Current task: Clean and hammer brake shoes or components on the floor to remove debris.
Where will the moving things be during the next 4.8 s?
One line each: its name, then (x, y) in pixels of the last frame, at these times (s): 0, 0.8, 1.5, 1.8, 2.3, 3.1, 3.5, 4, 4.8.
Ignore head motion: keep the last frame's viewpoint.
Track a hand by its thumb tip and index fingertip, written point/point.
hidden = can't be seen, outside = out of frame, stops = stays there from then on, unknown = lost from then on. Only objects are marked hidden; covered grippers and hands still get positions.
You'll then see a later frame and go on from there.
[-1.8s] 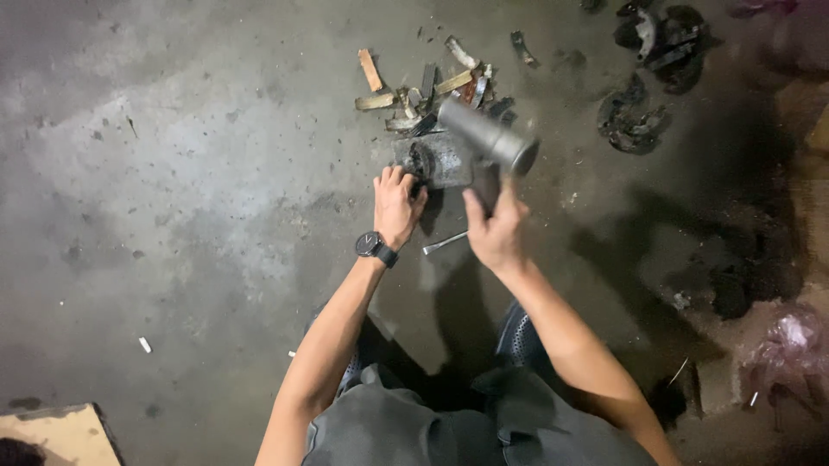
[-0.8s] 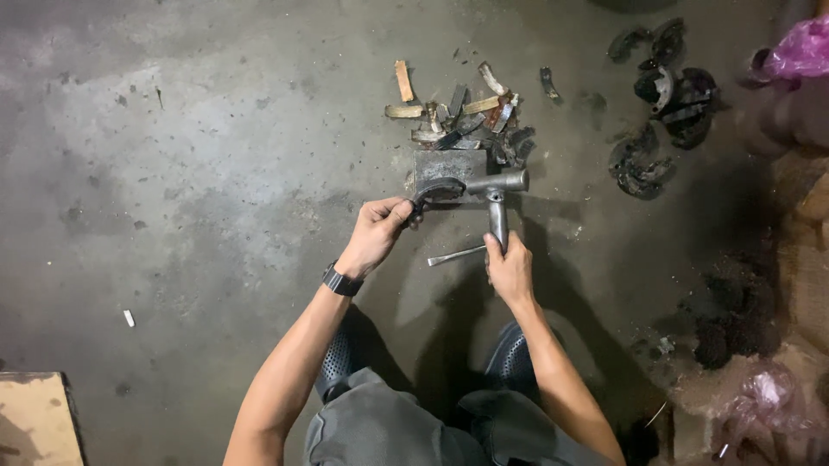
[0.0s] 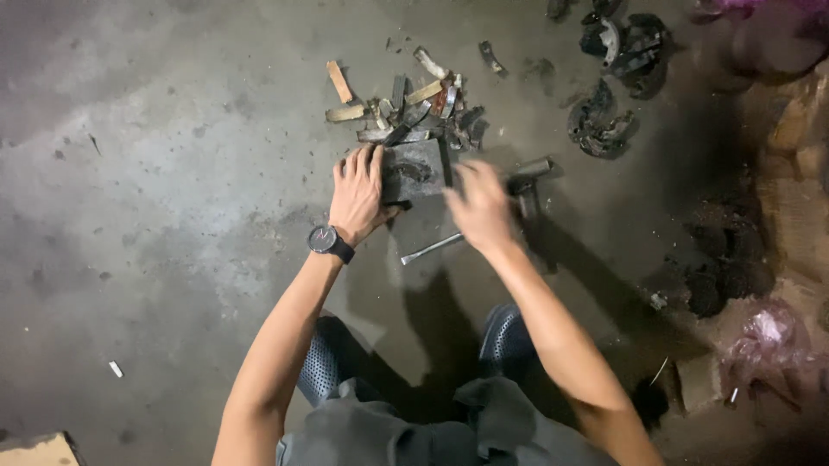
metal hammer: (527, 188) (527, 188) (527, 188) (521, 196) (528, 187) (513, 184) (519, 166) (543, 165) (508, 185)
thin steel chisel: (431, 249) (431, 249) (445, 241) (415, 159) (445, 155) (448, 167) (451, 164) (427, 153) (427, 159)
gray metal block: (413, 171) (382, 187) (382, 195) stops
dark curved brake shoe: (409, 170) (454, 170) (429, 190) stops
left hand: (399, 211)/(378, 145) (364, 227)/(347, 167) (432, 249)/(434, 238) (419, 165)/(417, 149) (426, 175)/(432, 162) (429, 185)/(449, 162) (430, 191)/(448, 164) (423, 168)/(433, 159) (420, 170)/(420, 160)
right hand: (450, 194)/(464, 169) (447, 180)/(464, 175) (490, 181)/(496, 174) (516, 225)/(551, 208) (506, 215)/(508, 223) (502, 225)/(514, 193) (510, 207)/(535, 165) (520, 214)/(550, 166) (497, 230)/(520, 183)

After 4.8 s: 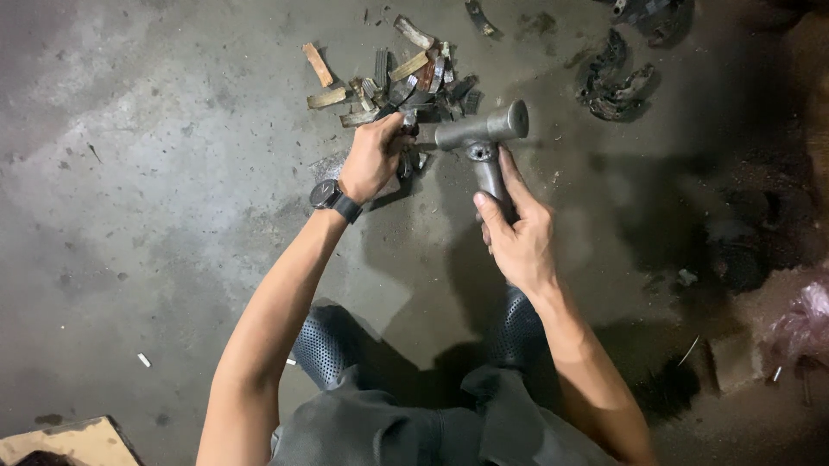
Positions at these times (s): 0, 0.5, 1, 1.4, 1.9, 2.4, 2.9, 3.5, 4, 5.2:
metal hammer: (482, 150) (477, 149) (468, 88) (466, 93) (480, 116) (494, 107) (526, 74) (489, 157) (491, 162) (519, 155)
thin steel chisel: (409, 127) (411, 124) (414, 121) (420, 116) (426, 120) (431, 111) (435, 111) (425, 161) (430, 160) (412, 236)
left hand: (403, 139)/(401, 128) (401, 139)/(408, 123) (404, 139)/(419, 117) (403, 143)/(422, 118) (403, 141)/(419, 123) (410, 133)/(422, 117) (415, 135)/(430, 116) (403, 182)/(417, 160) (407, 183)/(422, 160) (403, 216)/(399, 203)
right hand: (477, 200)/(501, 147) (474, 200)/(497, 145) (478, 140)/(490, 81) (475, 149)/(485, 89) (478, 169)/(501, 112) (487, 161)/(514, 102) (513, 142)/(542, 85) (483, 206)/(507, 157) (487, 214)/(513, 164) (443, 160)/(449, 149)

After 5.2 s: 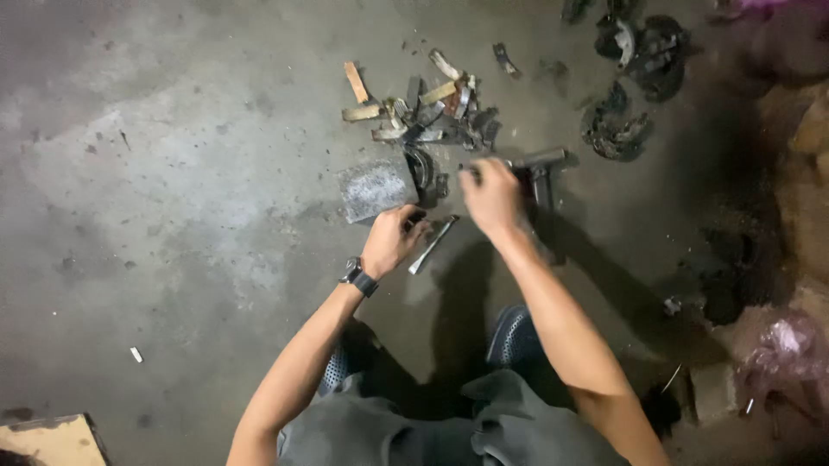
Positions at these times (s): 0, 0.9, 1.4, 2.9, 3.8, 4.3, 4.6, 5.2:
metal hammer: (540, 177) (540, 177) (540, 177) (515, 189) (524, 166) (518, 178) (538, 172) (537, 169)
thin steel chisel: (433, 245) (435, 225) (366, 167) (460, 154) (457, 155) (459, 162) (464, 162) (466, 162)
left hand: (426, 224)/(421, 212) (417, 240)/(417, 233) (374, 183)/(373, 165) (447, 169)/(456, 155) (436, 172)/(456, 154) (448, 175)/(460, 162) (440, 175)/(460, 159) (439, 181)/(455, 165)
right hand: (465, 175)/(472, 164) (443, 173)/(453, 156) (436, 178)/(441, 158) (507, 224)/(517, 189) (516, 203)/(533, 160) (515, 214)/(527, 176) (527, 211)/(542, 172) (518, 201)/(526, 171)

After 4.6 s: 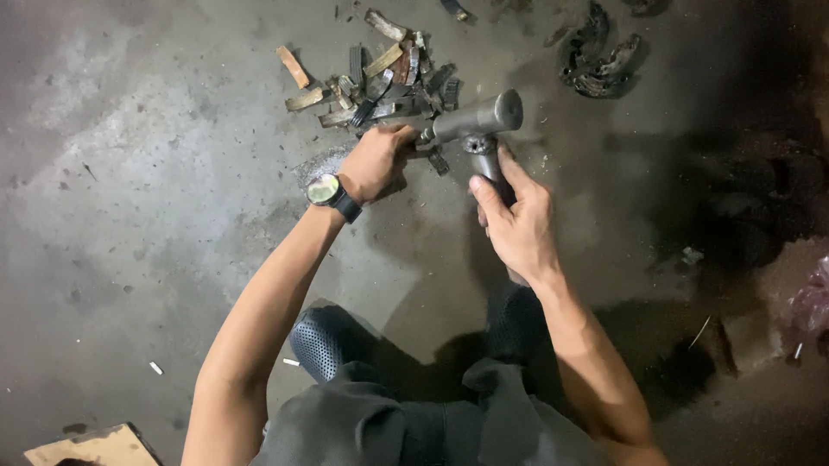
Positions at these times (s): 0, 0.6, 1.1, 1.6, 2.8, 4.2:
metal hammer: (479, 140) (484, 135) (521, 141) (526, 167) (518, 142) (477, 169)
thin steel chisel: (424, 137) (429, 137) (407, 211) (413, 226) stops
dark curved brake shoe: hidden hidden (378, 160) (378, 167) (317, 185) (554, 46)
left hand: (398, 156)/(416, 135) (400, 162)/(414, 143) (405, 210)/(403, 199) (379, 214)/(374, 204) (349, 183)/(348, 175) (534, 83)/(516, 57)
right hand: (473, 185)/(486, 138) (469, 174)/(475, 139) (511, 173)/(532, 136) (386, 159)/(401, 148) (481, 158)/(502, 138) (488, 186)/(498, 166)

